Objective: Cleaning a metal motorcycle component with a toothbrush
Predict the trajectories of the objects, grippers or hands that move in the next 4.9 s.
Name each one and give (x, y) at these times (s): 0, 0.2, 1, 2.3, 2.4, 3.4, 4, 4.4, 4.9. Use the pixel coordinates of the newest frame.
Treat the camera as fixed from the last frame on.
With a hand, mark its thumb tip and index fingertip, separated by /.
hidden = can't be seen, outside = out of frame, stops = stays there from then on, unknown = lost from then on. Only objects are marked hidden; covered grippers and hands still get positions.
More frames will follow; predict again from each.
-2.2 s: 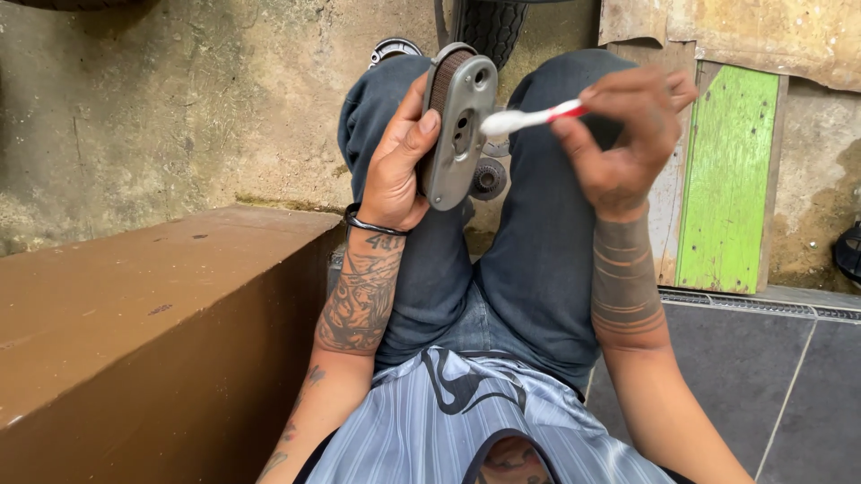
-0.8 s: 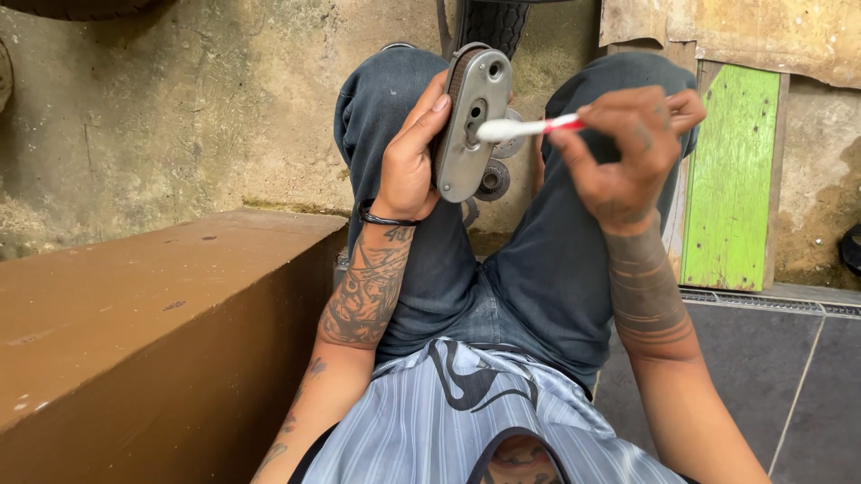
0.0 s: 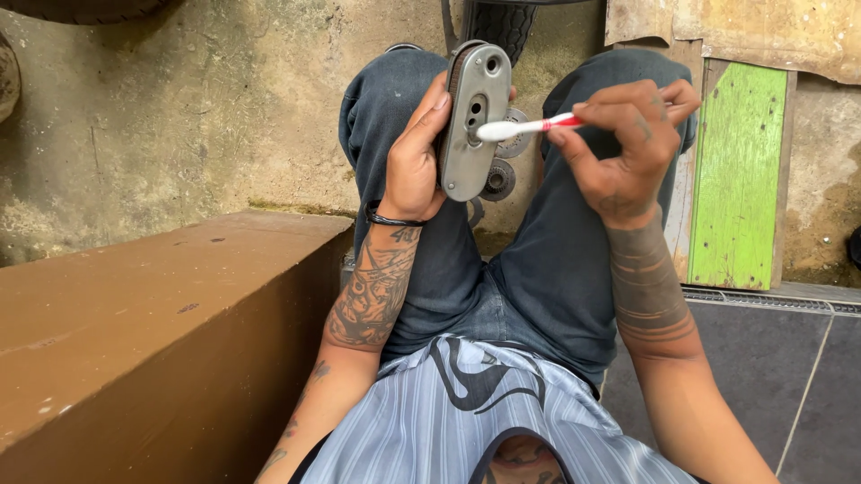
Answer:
oval metal air filter: (475, 121) (472, 119) (471, 127) (490, 135) stops
red and white toothbrush: (562, 121) (548, 135) (595, 98) (574, 115) (573, 116) (566, 119) (577, 111) (561, 124) (565, 122)
left hand: (447, 96)/(481, 64) (445, 93)/(479, 59) (445, 100)/(490, 80) (467, 108)/(499, 84) (467, 108)/(498, 84) (473, 108)/(504, 78) (471, 111)/(504, 89) stops
right hand: (548, 126)/(576, 120) (540, 133)/(570, 127) (582, 108)/(606, 105) (577, 120)/(597, 105) (574, 120)/(594, 105) (571, 122)/(589, 107) (574, 120)/(594, 105) (566, 128)/(585, 113) (567, 128)/(589, 112)

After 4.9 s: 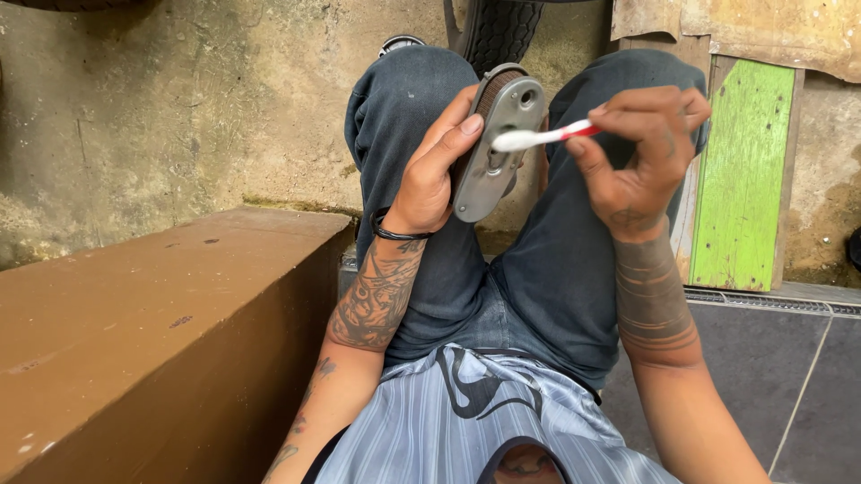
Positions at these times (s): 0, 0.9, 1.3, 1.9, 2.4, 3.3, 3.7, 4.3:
red and white toothbrush: (576, 129) (576, 130) (595, 117) (574, 134) (598, 118) (578, 133) (555, 153) (563, 143)
right hand: (578, 136)/(601, 119) (582, 135)/(605, 119) (584, 132)/(607, 117) (574, 140)/(593, 126) (582, 132)/(605, 123) (572, 145)/(596, 130) (560, 151)/(583, 139) (564, 143)/(586, 133)

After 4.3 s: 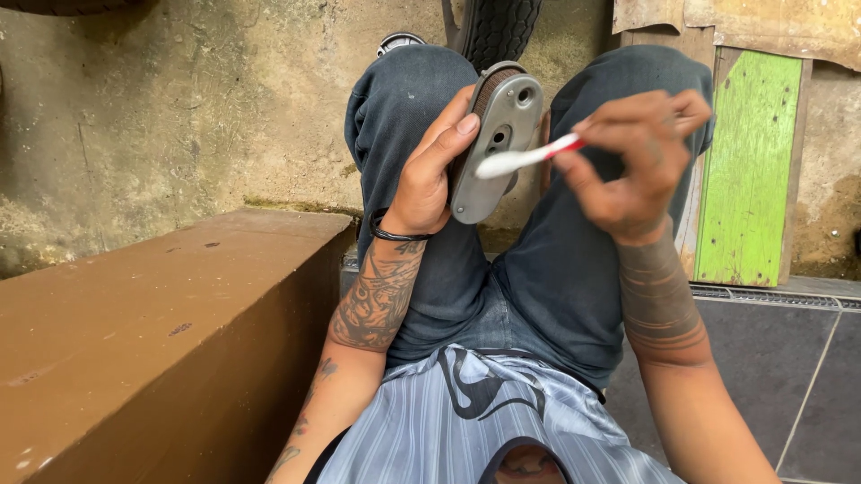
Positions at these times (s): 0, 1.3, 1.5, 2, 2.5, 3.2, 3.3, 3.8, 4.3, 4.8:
red and white toothbrush: (562, 145) (566, 147) (587, 126) (570, 138) (557, 154) (582, 129) (555, 154) (569, 139) (578, 131) (596, 119)
right hand: (563, 145)/(586, 134) (562, 155)/(585, 138) (571, 140)/(592, 125) (566, 143)/(584, 128) (558, 152)/(577, 135) (568, 138)/(587, 126) (556, 150)/(576, 139) (568, 142)/(586, 128) (567, 142)/(587, 128) (584, 131)/(606, 118)

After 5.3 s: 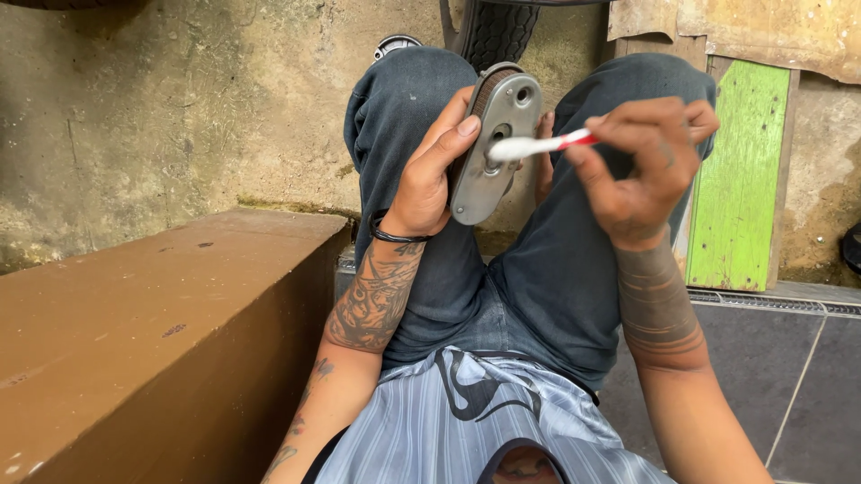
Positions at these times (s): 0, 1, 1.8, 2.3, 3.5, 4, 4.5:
oval metal air filter: (494, 144) (494, 140) (485, 140) (483, 140) (490, 138) (482, 133) (429, 152)
red and white toothbrush: (574, 138) (569, 146) (567, 147) (563, 155) outside (556, 119) (836, 180)
left hand: (475, 120)/(509, 86) (475, 120)/(511, 90) (467, 117)/(500, 90) (465, 118)/(501, 97) (470, 108)/(512, 87) (457, 113)/(486, 79) (399, 120)/(448, 97)
right hand: (574, 142)/(594, 130) (570, 148)/(587, 135) (568, 142)/(585, 132) (567, 149)/(585, 137) outside (575, 114)/(579, 107) (819, 201)/(821, 194)

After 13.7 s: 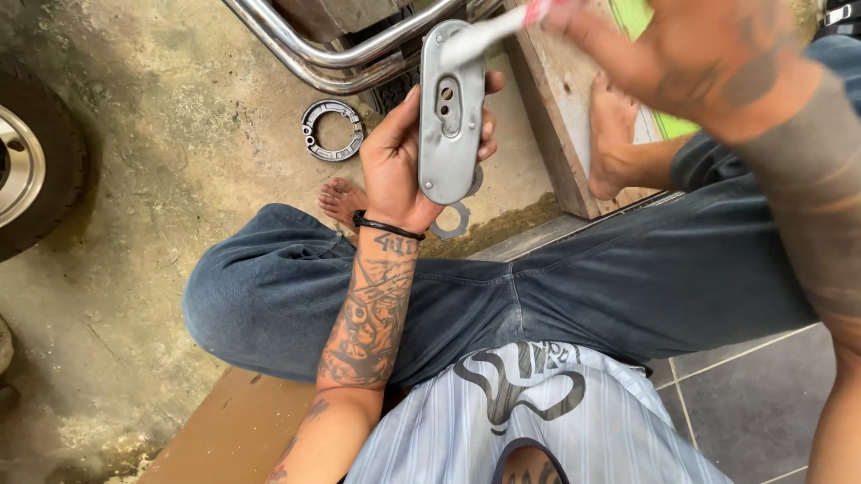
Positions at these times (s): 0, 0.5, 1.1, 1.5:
oval metal air filter: (451, 113) (458, 114) (479, 136) (465, 158)
red and white toothbrush: (534, 13) (569, 16) (619, 20) (586, 56)
left hand: (416, 90)/(474, 59) (422, 89)/(479, 64) (445, 112)/(504, 92) (436, 144)/(477, 121)

